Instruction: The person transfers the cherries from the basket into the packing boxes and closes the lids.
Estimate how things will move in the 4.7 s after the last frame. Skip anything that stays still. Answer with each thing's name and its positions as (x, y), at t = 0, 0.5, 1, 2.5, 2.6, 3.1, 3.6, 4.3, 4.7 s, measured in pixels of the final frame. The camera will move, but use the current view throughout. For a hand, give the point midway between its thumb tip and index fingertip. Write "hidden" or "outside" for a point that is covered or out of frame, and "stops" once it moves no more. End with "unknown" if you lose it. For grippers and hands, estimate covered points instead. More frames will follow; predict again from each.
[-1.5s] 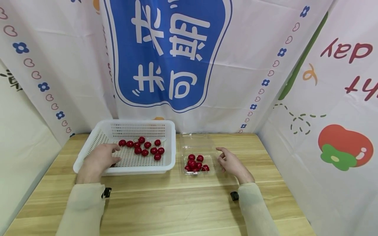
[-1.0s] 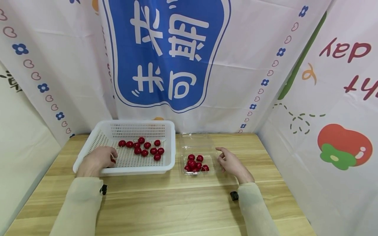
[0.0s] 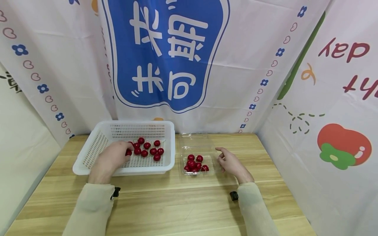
red cherry: (128, 152) (140, 150) (154, 152) hidden hidden hidden hidden (189, 157) (189, 157)
left hand: (127, 154) (138, 153) (151, 153) (183, 162) (185, 162) (187, 162) (191, 161) (174, 153) (154, 151)

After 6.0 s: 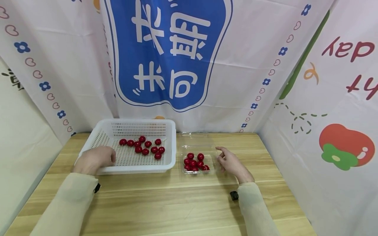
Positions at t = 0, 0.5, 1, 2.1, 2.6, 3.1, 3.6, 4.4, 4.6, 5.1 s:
red cherry: hidden hidden hidden (146, 149) (166, 149) (181, 152) (192, 155) (196, 156) (193, 156) (193, 156)

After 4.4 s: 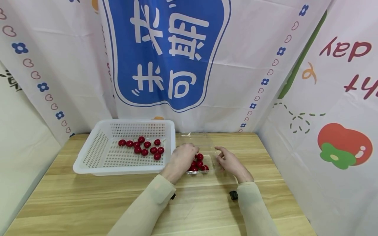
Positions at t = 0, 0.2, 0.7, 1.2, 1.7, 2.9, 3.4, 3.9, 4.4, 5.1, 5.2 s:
red cherry: (157, 156) (157, 156) (157, 156) (157, 155) (157, 155) (155, 150) (160, 147) (173, 145) (193, 157) hidden hidden
left hand: (188, 155) (186, 154) (175, 146) (159, 146) (156, 156) (154, 152) (158, 147) (171, 145) (189, 156) (194, 167) (195, 167)

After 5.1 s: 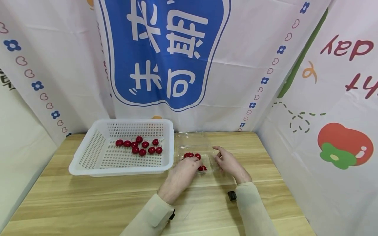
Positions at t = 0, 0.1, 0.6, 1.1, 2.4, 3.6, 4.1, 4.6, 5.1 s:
red cherry: (151, 151) (151, 151) (151, 151) hidden (152, 155) (164, 144) (177, 148) (190, 157) hidden
left hand: (193, 167) (193, 167) (189, 158) (171, 146) (150, 158) (161, 144) (175, 148) (185, 157) (190, 164)

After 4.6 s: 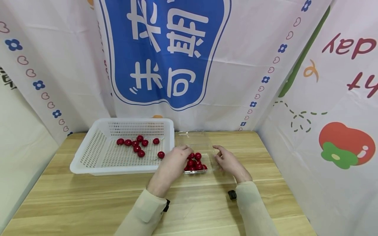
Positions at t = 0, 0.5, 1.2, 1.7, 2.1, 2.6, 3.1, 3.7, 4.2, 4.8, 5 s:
red cherry: (161, 155) (161, 155) hidden hidden hidden (162, 155) (160, 155) (162, 147) (178, 148) (191, 157) (192, 158)
left hand: (185, 156) (190, 163) (179, 150) (165, 145) (162, 150) (159, 156) (157, 157) (159, 148) (175, 147) (185, 153) (186, 153)

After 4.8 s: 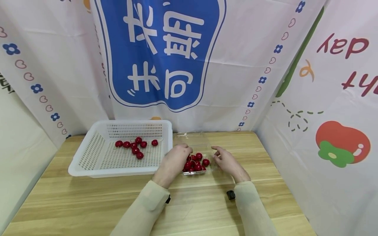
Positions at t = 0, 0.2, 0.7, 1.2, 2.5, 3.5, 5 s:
red cherry: (139, 155) (139, 155) (139, 155) hidden (143, 158) (156, 147) (183, 158)
left hand: (183, 154) (184, 154) (173, 144) (156, 144) (139, 161) (154, 147) (179, 157)

